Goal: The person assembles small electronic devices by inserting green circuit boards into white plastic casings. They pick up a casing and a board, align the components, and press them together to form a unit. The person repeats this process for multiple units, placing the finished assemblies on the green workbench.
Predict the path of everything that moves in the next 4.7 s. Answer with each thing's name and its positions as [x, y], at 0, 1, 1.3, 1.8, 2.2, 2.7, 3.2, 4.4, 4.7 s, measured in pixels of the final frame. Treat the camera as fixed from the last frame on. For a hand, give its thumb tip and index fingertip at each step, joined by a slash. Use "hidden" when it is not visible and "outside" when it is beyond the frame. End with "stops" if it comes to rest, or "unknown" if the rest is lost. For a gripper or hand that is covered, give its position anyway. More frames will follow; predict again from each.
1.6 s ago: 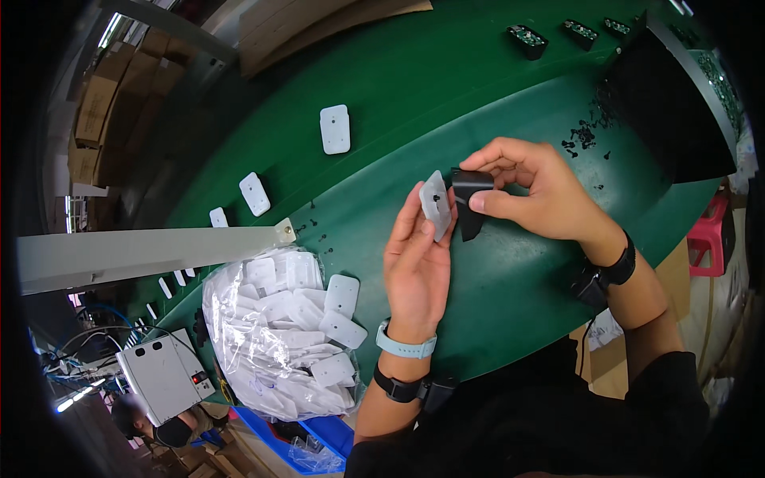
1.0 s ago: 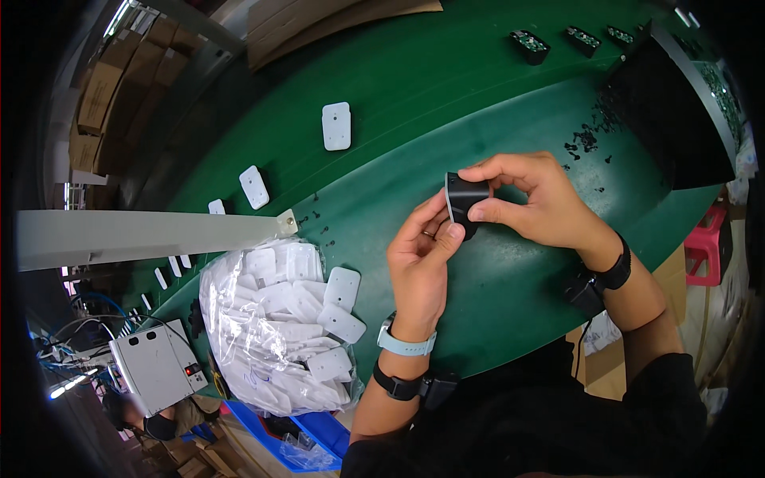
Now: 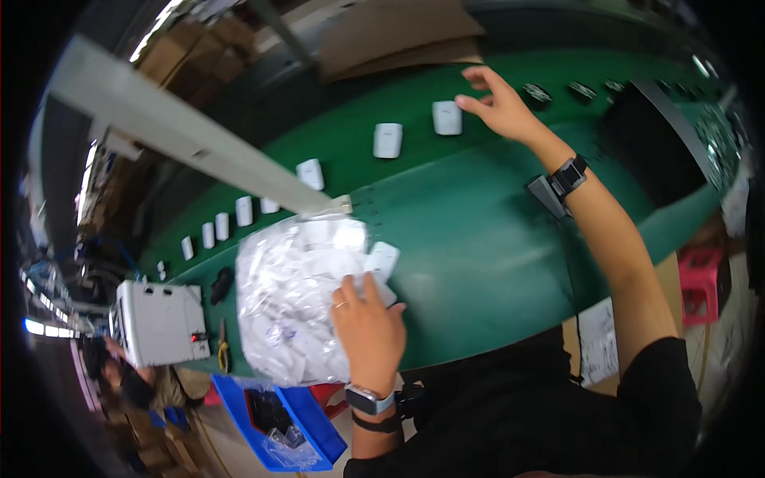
white plastic cover: [382, 292] [399, 295] [461, 226] [477, 198] [477, 202] [474, 203] [468, 194] [474, 196] [488, 193]
black housing with circuit board: [535, 94] [535, 94] [535, 94] [535, 94] [535, 94] [535, 94] [535, 94] [516, 191] [507, 190]
small black button pin: hidden hidden hidden [490, 190] [483, 195] [484, 194] [471, 189] [477, 189] hidden
left hand: [390, 304]/[371, 277] [409, 306]/[401, 280] [459, 231]/[453, 201] [481, 200]/[481, 180] [485, 206]/[477, 183] [484, 205]/[480, 186] [468, 194]/[473, 186] [472, 197]/[465, 172] [489, 208]/[484, 182]
right hand: [460, 102]/[465, 77] [579, 219]/[581, 218] [543, 201]/[545, 196] [498, 192]/[504, 186] [493, 198]/[498, 191] [491, 197]/[495, 185] [518, 113]/[527, 85] [513, 195]/[505, 173] [508, 204]/[501, 180]

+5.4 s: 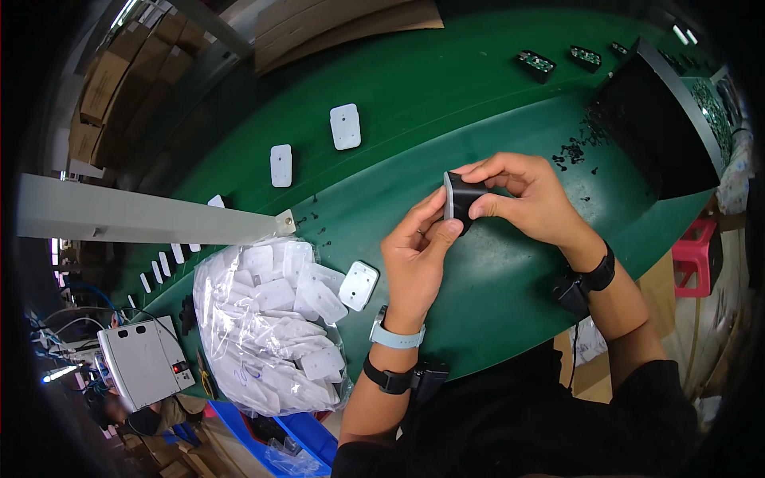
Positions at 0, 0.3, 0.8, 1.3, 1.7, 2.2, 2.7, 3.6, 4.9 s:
white plastic cover: [448, 198] [451, 198] [448, 199] [460, 214] [455, 233] [447, 211] [402, 103] [381, 108] [321, 116]
black housing with circuit board: [466, 200] [470, 196] [464, 189] [458, 196] [458, 211] [445, 189] [427, 82] [406, 94] [374, 83]
white plastic cover: [359, 286] [359, 286] [359, 286] [359, 286] [359, 286] [359, 286] [378, 254] [417, 191] [373, 180]
left hand: [458, 224]/[444, 188] [462, 228]/[443, 186] [461, 227]/[437, 193] [447, 227]/[427, 191] [445, 228]/[434, 203] [448, 212]/[435, 190] [396, 272]/[385, 256] [432, 196]/[414, 183] [395, 165]/[376, 168]
right hand: [473, 210]/[466, 180] [475, 216]/[470, 185] [465, 218]/[462, 185] [476, 224]/[488, 189] [476, 230]/[486, 194] [471, 208]/[466, 167] [424, 97]/[418, 76] [392, 97]/[392, 86] [381, 90]/[369, 71]

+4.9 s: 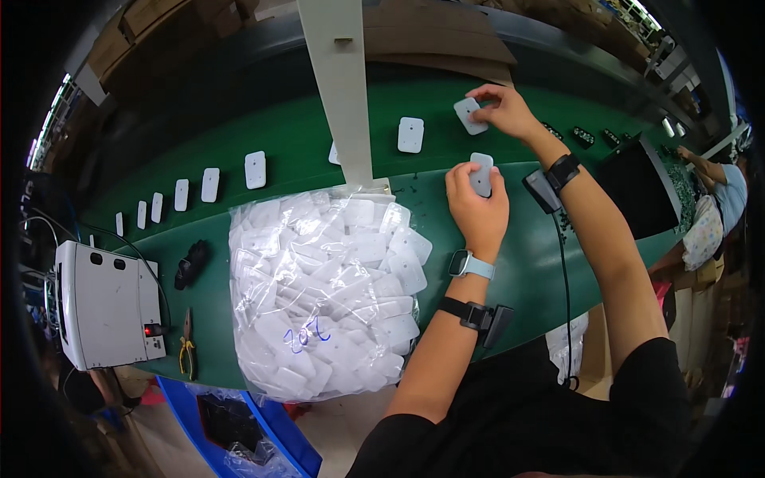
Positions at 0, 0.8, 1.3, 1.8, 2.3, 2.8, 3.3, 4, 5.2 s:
white plastic cover: [470, 115] [479, 128] [502, 127] stops
black housing with circuit board: [484, 110] [480, 125] hidden hidden hidden hidden hidden hidden hidden
white plastic cover: [480, 174] [477, 168] [488, 171] [486, 187] [490, 188] [493, 189] [505, 196] stops
left hand: [493, 170]/[478, 168] [478, 168]/[471, 168] [483, 177]/[477, 174] [476, 182]/[472, 173] unknown
right hand: [475, 117]/[469, 100] [470, 130]/[475, 116] [583, 205]/[583, 204] [579, 212]/[577, 207] [567, 220]/[564, 215] [563, 220]/[561, 217] [565, 189]/[560, 186] [530, 195]/[524, 192] [523, 198]/[521, 190]

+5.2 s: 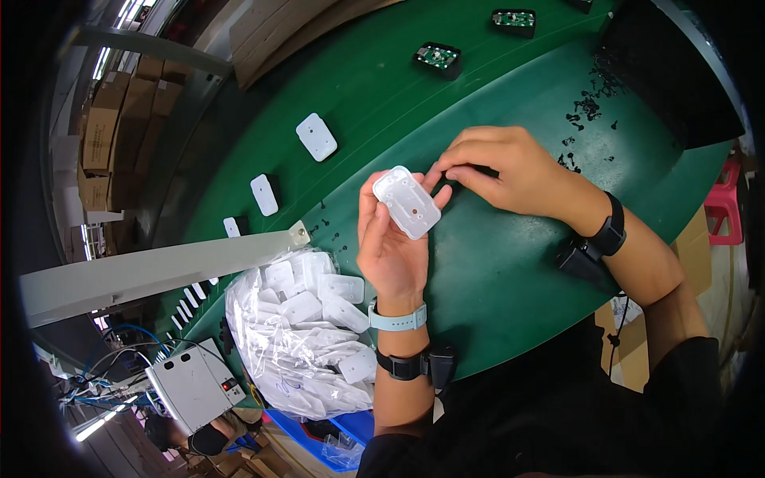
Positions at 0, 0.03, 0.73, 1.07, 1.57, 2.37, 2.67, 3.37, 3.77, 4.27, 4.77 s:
white plastic cover: [406, 202] [406, 202] [444, 210] [441, 213] [418, 198] [428, 182] [429, 181] [433, 192] [434, 193] [430, 198] [443, 192]
small black button pin: [443, 176] [443, 176] [447, 174] [444, 181] [437, 206] [438, 178] [438, 176] [440, 187] [440, 191] [444, 191] [447, 190]
left hand: [372, 203]/[387, 168] [371, 202]/[388, 167] [414, 197]/[391, 157] [418, 192]/[396, 165] [397, 192]/[382, 179] [419, 190]/[406, 164] [423, 192]/[410, 165] [425, 194]/[414, 169] [426, 194]/[417, 170] [431, 193]/[414, 173] [447, 193]/[443, 177]
right hand: [456, 173]/[446, 165] [456, 174]/[446, 166] [458, 166]/[454, 167] [455, 181]/[453, 177] [450, 208]/[451, 202] [456, 180]/[458, 171] [456, 179]/[460, 171] [460, 192]/[459, 181] [464, 193]/[462, 187] [458, 196]/[457, 181] [459, 188]/[449, 157]

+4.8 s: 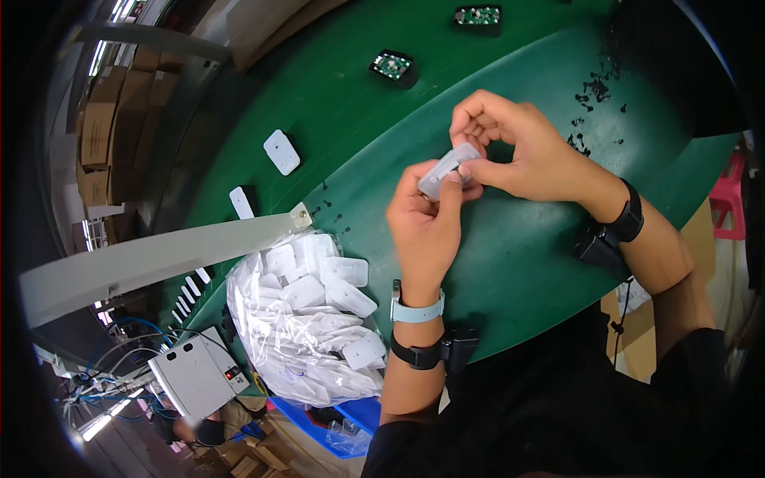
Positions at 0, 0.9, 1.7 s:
white plastic cover: [449, 171] [392, 153] [439, 164]
black housing with circuit board: [392, 68] [442, 84] [463, 155]
small black button pin: [455, 168] [388, 145] [438, 156]
left hand: [454, 172]/[450, 156] [387, 157]/[399, 129] [431, 174]/[424, 140]
right hand: [467, 167]/[457, 134] [453, 105]/[432, 61] [474, 158]/[461, 129]

